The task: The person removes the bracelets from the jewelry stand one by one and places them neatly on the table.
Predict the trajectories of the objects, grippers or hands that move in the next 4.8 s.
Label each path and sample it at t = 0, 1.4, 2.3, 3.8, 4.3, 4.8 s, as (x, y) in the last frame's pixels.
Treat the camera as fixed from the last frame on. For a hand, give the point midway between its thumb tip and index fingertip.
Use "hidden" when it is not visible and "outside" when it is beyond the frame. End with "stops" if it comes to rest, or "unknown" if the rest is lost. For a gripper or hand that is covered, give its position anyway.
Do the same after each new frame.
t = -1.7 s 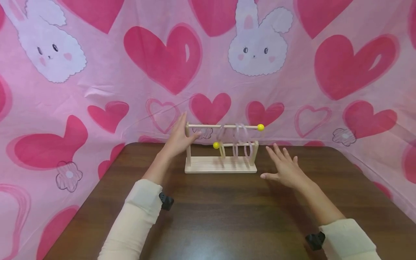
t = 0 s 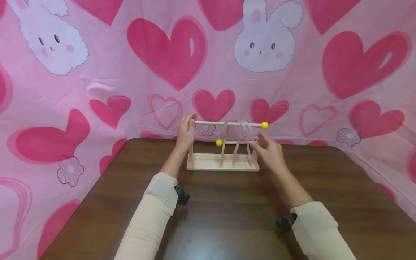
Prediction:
pale lilac bangle: (247, 131) (244, 130) (248, 127) (268, 125) (272, 128) (277, 129)
right hand: (256, 137) (251, 134) (255, 132) (273, 132) (278, 134) (285, 135)

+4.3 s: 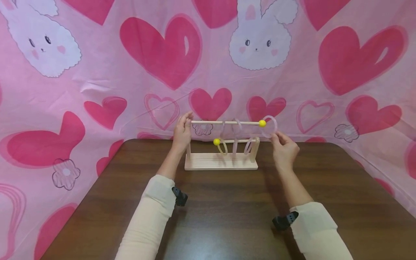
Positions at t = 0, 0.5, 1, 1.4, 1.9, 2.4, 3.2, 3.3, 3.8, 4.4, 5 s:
pale lilac bangle: (269, 126) (274, 127) (274, 127) (265, 130) (252, 135) (242, 143) (229, 157) (228, 159) (221, 166) (212, 181) (212, 192)
right hand: (276, 132) (282, 133) (282, 134) (273, 137) (261, 141) (251, 149) (240, 163) (239, 164) (231, 170) (221, 182) (220, 190)

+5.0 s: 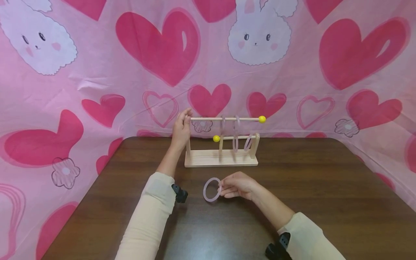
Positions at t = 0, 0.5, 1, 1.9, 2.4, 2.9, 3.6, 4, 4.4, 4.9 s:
right hand: (220, 187) (220, 187) (222, 184) (229, 175) (238, 154) (248, 139) (251, 126) (243, 124) (239, 127) (242, 127)

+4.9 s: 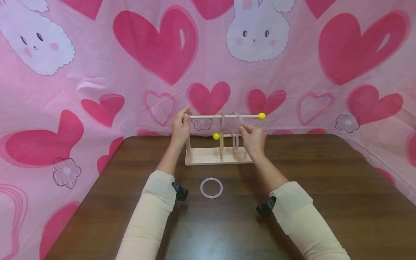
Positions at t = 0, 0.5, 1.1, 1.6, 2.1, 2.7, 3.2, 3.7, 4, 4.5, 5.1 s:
translucent lavender bangle: (236, 123) (237, 122) (240, 120) (246, 119) (251, 119) (254, 118) (263, 119) (267, 120) (269, 121) (273, 125) (273, 131)
right hand: (241, 125) (242, 124) (245, 123) (248, 123) (252, 122) (257, 123) (268, 123) (273, 125) (276, 126) (281, 129) (282, 134)

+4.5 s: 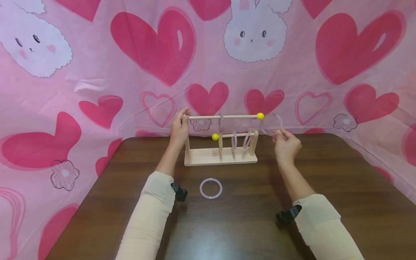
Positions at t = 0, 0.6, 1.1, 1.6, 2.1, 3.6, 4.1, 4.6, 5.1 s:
translucent lavender bangle: (272, 125) (271, 130) (263, 136) (257, 144) (253, 153) (237, 184) (236, 187) stops
right hand: (279, 128) (281, 134) (272, 139) (266, 147) (263, 154) (245, 181) (244, 184) (246, 183) (243, 176)

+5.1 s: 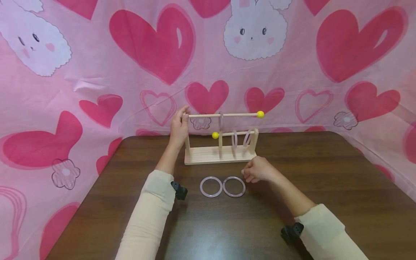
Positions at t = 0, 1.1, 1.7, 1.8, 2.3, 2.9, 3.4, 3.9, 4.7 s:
translucent dusky pink bangle: (221, 122) (221, 122) (221, 122) (221, 122) (221, 123) (222, 122) (226, 120) (231, 119) (237, 118)
right hand: (243, 175) (232, 138) (224, 127) (223, 127) (222, 126) (225, 125) (229, 123) (233, 123) (237, 123)

